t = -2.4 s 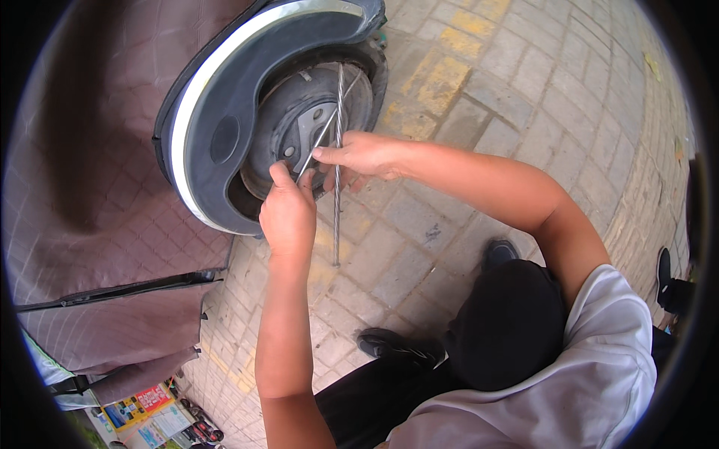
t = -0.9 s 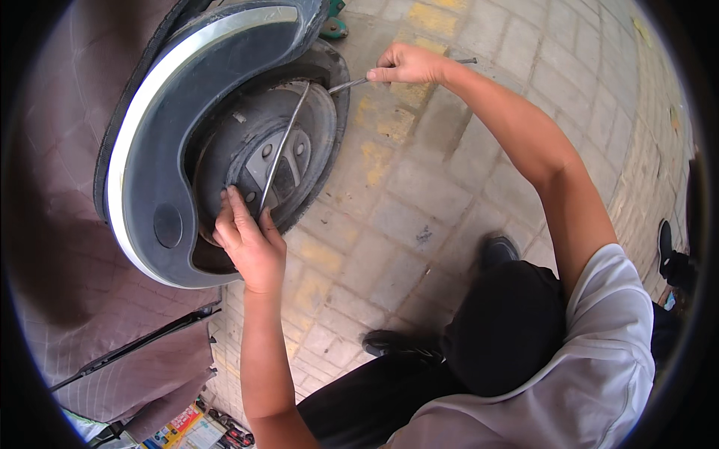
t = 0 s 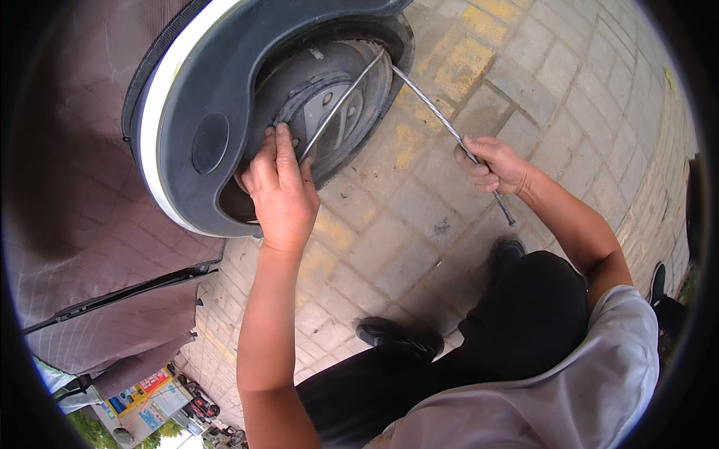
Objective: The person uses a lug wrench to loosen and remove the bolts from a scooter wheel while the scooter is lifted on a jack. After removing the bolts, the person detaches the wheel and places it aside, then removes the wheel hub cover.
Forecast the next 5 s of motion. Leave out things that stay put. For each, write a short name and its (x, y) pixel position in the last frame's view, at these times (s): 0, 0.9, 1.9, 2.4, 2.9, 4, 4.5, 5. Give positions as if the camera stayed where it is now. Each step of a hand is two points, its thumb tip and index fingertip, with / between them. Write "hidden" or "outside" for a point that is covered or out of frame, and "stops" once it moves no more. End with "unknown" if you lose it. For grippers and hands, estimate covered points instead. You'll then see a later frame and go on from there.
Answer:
long twisted steel tire lever: (460, 140) (364, 148) (341, 134) (337, 126) (315, 132) (329, 133) (395, 131) (468, 127)
short steel tire lever: (334, 110) (350, 123) (482, 114) (459, 107) (463, 33) (385, 112) (404, 107) (397, 103)
scooter wheel with gray rim and black tire: (324, 114) (322, 117) (324, 113) (323, 113) (328, 115) (333, 107) stops
left hand: (303, 163)/(280, 125) (323, 178)/(296, 163) (307, 180)/(277, 119) (307, 186)/(272, 138) (313, 196)/(278, 158) (320, 199)/(299, 151) (378, 192)/(374, 144) (322, 158)/(280, 125)
right hand: (465, 140)/(463, 161) (348, 154)/(352, 173) (473, 98)/(465, 100) (458, 116)/(450, 118) (461, 39)/(469, 38) (356, 119)/(360, 136) (382, 120)/(362, 141) (461, 118)/(461, 126)

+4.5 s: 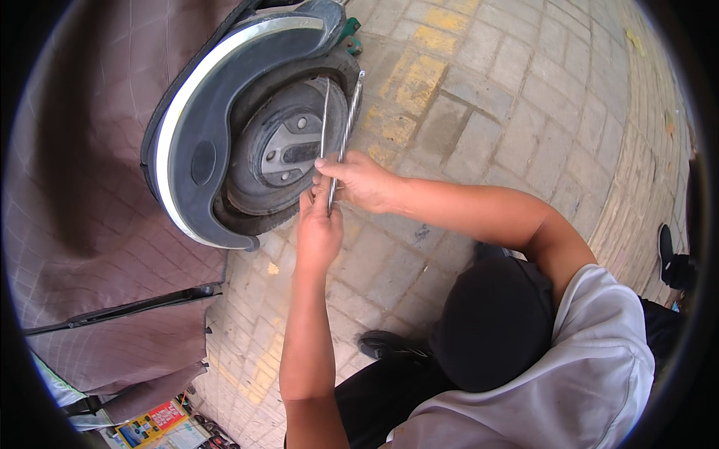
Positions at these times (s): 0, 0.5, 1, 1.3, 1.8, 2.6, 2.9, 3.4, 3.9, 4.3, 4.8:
long twisted steel tire lever: (342, 157) (414, 143) (414, 112) (405, 74) (414, 83) (338, 192) (350, 186) (356, 197) (344, 165) (326, 165) (377, 126)
short steel tire lever: (324, 137) (298, 138) (294, 134) (293, 135) (296, 136) (310, 171) (321, 239) (416, 273) stops
left hand: (336, 209)/(326, 171) (285, 186)/(249, 164) (277, 187)/(247, 176) (277, 190)/(248, 178) (277, 188)/(247, 176) (297, 226)/(278, 211) (327, 278)/(329, 277) (343, 271)/(337, 267) (305, 208)/(314, 214) (272, 234)/(269, 232) (270, 234)/(271, 233)
right hand: (325, 150)/(314, 170) (404, 136)/(409, 143) (402, 110)/(407, 118) (385, 84)/(398, 88) (380, 90)/(395, 93) (334, 165)/(330, 174) (343, 164)/(342, 173) (351, 149)/(349, 176) (340, 130)/(344, 160) (321, 142)/(324, 171) (358, 121)/(381, 136)

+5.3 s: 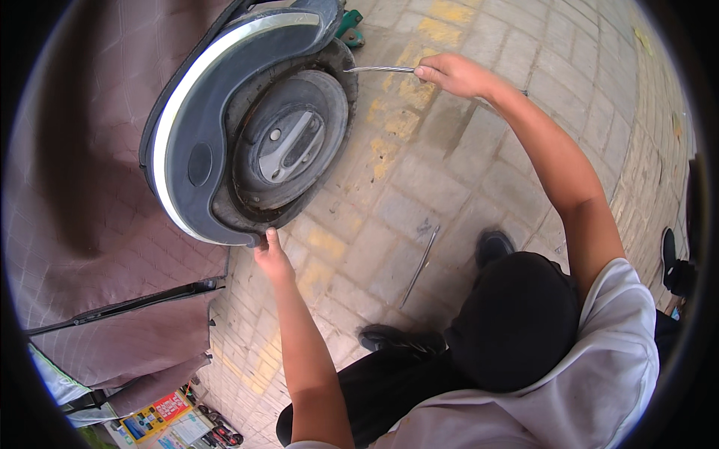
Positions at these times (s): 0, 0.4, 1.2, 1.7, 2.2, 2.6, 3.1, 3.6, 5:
long twisted steel tire lever: (436, 74) (405, 46) (358, 157) (393, 147) (357, 152) (401, 91) (436, 115) (410, 58) (359, 163)
scooter wheel with gray rim and black tire: (291, 145) (289, 147) (308, 132) (318, 125) (305, 134) (311, 124) (302, 142) (288, 150) (290, 149)
left hand: (270, 228)/(266, 225) (270, 232)/(268, 228) (288, 221)/(281, 216) (297, 204)/(284, 202) (292, 212)/(281, 210) (291, 212)/(285, 211) (281, 228)/(281, 224) (271, 233)/(271, 228) (273, 231)/(276, 227)
right hand: (413, 71)/(423, 81) (380, 55)/(401, 62) (353, 127)/(353, 145) (376, 106)/(380, 123) (346, 110)/(348, 130) (381, 83)/(389, 93) (420, 113)/(436, 122) (387, 60)/(404, 71) (351, 143)/(357, 163)

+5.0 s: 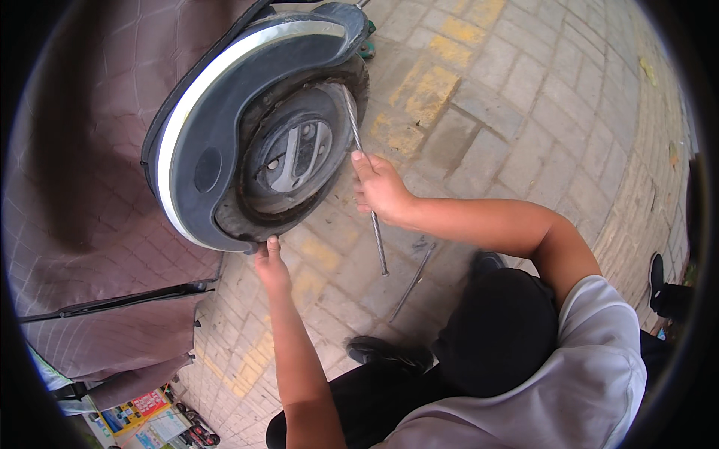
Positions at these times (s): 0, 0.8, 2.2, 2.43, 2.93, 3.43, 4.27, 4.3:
long twisted steel tire lever: (365, 176) (434, 103) (360, 175) (379, 172) (399, 141) (444, 118) (432, 97) (431, 95)
left hand: (271, 237)/(272, 232) (269, 239)/(268, 236) (296, 221)/(299, 223) (274, 232)/(268, 228) (286, 227)/(288, 224) (288, 227)/(288, 226) (276, 236)/(269, 232) (276, 236)/(269, 232)
right hand: (358, 155)/(363, 175) (416, 104)/(426, 109) (353, 151)/(355, 172) (368, 143)/(372, 166) (378, 129)/(388, 147) (430, 122)/(444, 128) (414, 98)/(436, 110) (412, 97)/(435, 108)

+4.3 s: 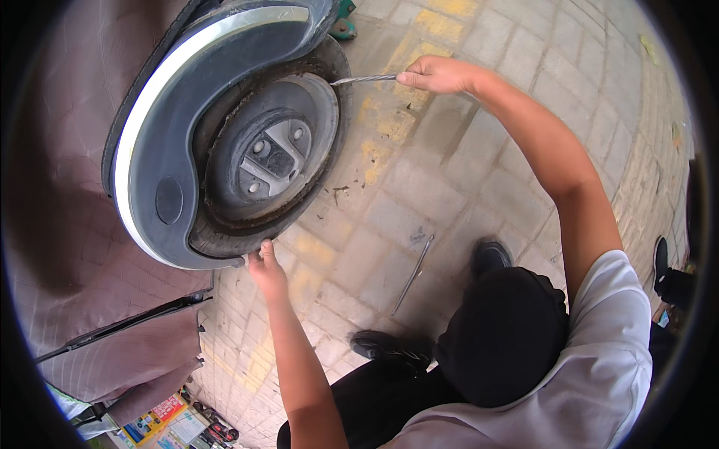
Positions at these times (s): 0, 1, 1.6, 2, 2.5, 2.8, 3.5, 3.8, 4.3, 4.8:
long twisted steel tire lever: (420, 76) (380, 39) (407, 152) (312, 171) (354, 151) (339, 156) (420, 121) (431, 108) stops
left hand: (265, 241)/(259, 235) (263, 241)/(260, 238) (266, 241)/(262, 238) (266, 235)/(266, 234) (284, 222)/(284, 225) (259, 235)/(260, 233) (259, 237)/(259, 236) stops
right hand: (399, 79)/(425, 89) (361, 56)/(381, 50) (375, 129)/(381, 147) (309, 148)/(306, 163) (336, 144)/(348, 153) (326, 149)/(340, 160) (403, 124)/(415, 130) (400, 110)/(412, 113) stops

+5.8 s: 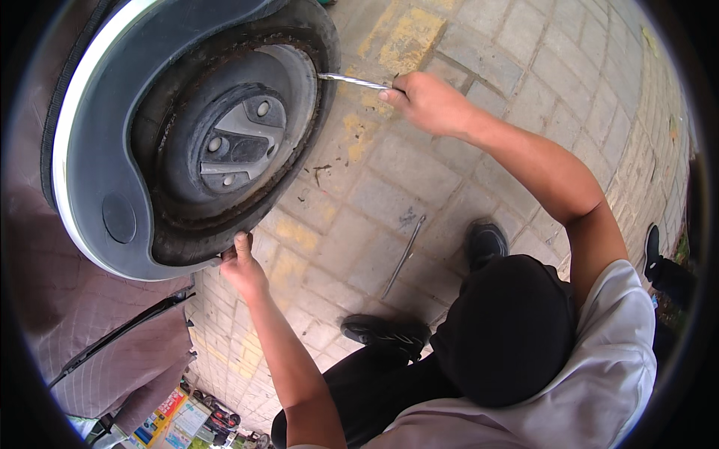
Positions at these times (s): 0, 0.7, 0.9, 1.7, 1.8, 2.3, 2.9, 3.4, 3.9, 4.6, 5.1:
long twisted steel tire lever: (411, 95) (438, 154) (467, 158) (442, 161) (452, 164) (467, 158) (534, 114) (528, 174) (537, 20) outside outside
short steel tire lever: (406, 255) (406, 255) (406, 255) (406, 255) (406, 255) (406, 255) (404, 248) (502, 186) (533, 25) outside hidden
left hand: (237, 233)/(234, 227) (246, 228)/(254, 211) (225, 205)/(234, 176) (210, 213)/(219, 182) (216, 217)/(226, 190) (359, 241)/(363, 242) (399, 271)/(391, 265) (500, 216)/(497, 211) (317, 123)/(437, 96) (112, 136)/(49, 115) (36, 194)/(25, 209)
right hand: (380, 95)/(401, 105) (420, 163)/(424, 158) (453, 167)/(459, 163) (428, 168)/(434, 164) (440, 172)/(445, 167) (462, 162)/(464, 159) (532, 111)/(531, 119) (518, 186)/(504, 194) (531, 30)/(532, 42) outside outside

